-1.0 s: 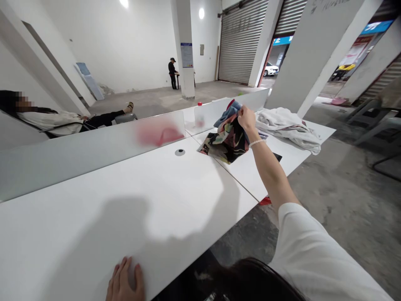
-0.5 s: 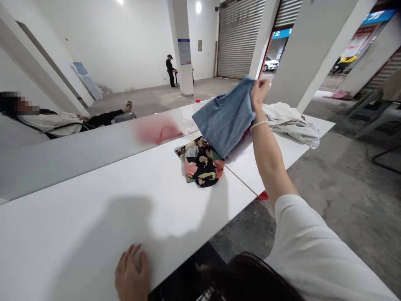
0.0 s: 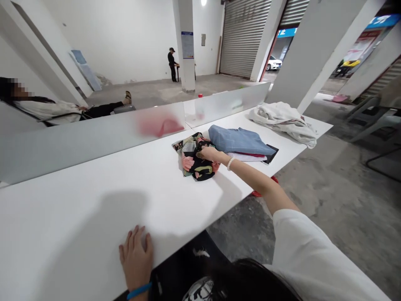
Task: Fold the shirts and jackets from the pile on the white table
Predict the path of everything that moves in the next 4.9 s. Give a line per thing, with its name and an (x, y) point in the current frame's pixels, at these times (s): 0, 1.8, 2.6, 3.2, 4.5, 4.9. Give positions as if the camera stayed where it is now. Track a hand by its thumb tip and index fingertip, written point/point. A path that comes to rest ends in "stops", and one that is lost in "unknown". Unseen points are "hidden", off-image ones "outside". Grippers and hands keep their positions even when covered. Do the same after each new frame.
black floral shirt: hidden (138, 225) (121, 210) (161, 223) (146, 211) (146, 216)
left hand: (146, 236)/(142, 229) outside (3, 268)/(5, 272) (131, 234)/(130, 222) (122, 266)/(124, 254) (135, 250)/(135, 239)

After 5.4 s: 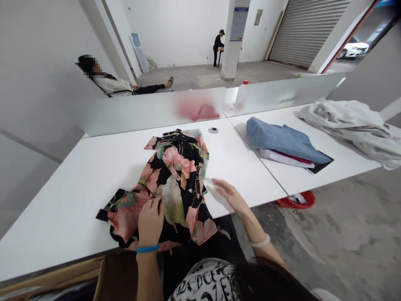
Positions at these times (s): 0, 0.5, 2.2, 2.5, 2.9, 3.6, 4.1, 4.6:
black floral shirt: (170, 191) (170, 188) (192, 206) (194, 204) (193, 204) (197, 207) (202, 192) (196, 208)
left hand: (163, 201)/(163, 197) (183, 196)/(185, 190) (187, 191)/(191, 182) (179, 185)/(174, 178) (168, 183)/(166, 180) (196, 181)/(193, 185) (167, 164)/(165, 160) (170, 174)/(171, 172)
right hand: (215, 189)/(210, 182) (199, 173)/(199, 169) unknown

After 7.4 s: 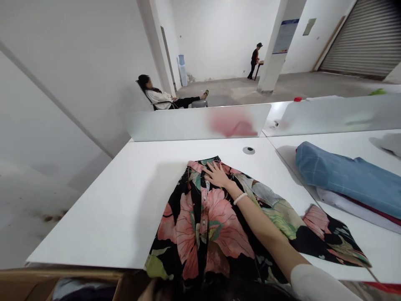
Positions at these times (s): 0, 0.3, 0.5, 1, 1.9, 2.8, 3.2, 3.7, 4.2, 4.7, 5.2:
black floral shirt: (207, 227) (205, 223) (205, 215) (200, 212) (197, 206) (198, 216) (201, 210) (203, 215) (200, 214) (202, 213) (209, 221)
right hand: (205, 177)/(202, 168) (208, 170)/(204, 162) (208, 161)/(205, 154) (208, 156)/(206, 150) (328, 205)/(320, 193) (312, 210)/(316, 200) (302, 199)/(304, 199) (268, 214)/(267, 202) (284, 234)/(277, 228) (303, 287)/(298, 287) (230, 212)/(231, 202)

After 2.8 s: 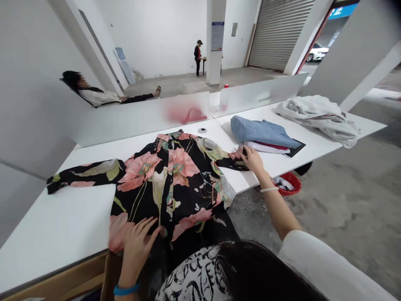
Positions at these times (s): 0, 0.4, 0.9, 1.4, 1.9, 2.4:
black floral shirt: (168, 186) (168, 179) (170, 179) (168, 182) (170, 182) (176, 184)
left hand: (158, 231)/(158, 221) (156, 232)/(161, 223) (147, 218)/(149, 220) (138, 228)/(139, 220) (145, 231)/(148, 226) (188, 206)/(183, 204)
right hand: (240, 156)/(242, 150) (233, 150)/(235, 150) (215, 164)/(214, 158) (225, 173)/(223, 174) (238, 196)/(238, 200) (190, 172)/(190, 166)

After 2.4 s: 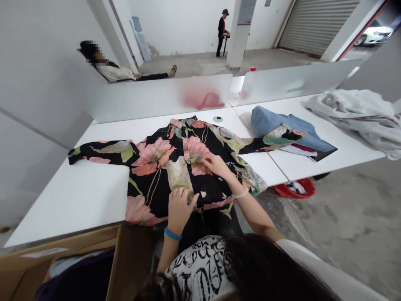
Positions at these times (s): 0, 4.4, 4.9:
left hand: (197, 195)/(192, 193) (181, 142)/(179, 143) (174, 141)/(171, 142)

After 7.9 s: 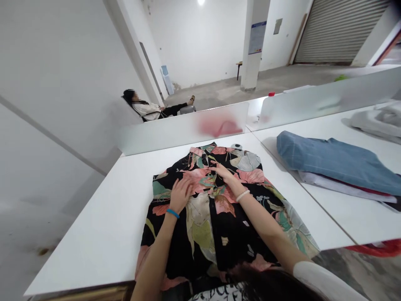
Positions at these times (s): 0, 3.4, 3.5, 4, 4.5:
black floral shirt: (210, 209) (206, 177) (206, 175) (205, 189) (208, 212)
left hand: (189, 188)/(192, 181) (163, 171)/(164, 168) (171, 177)/(170, 173) (178, 210)/(176, 197) (194, 234)/(192, 215)

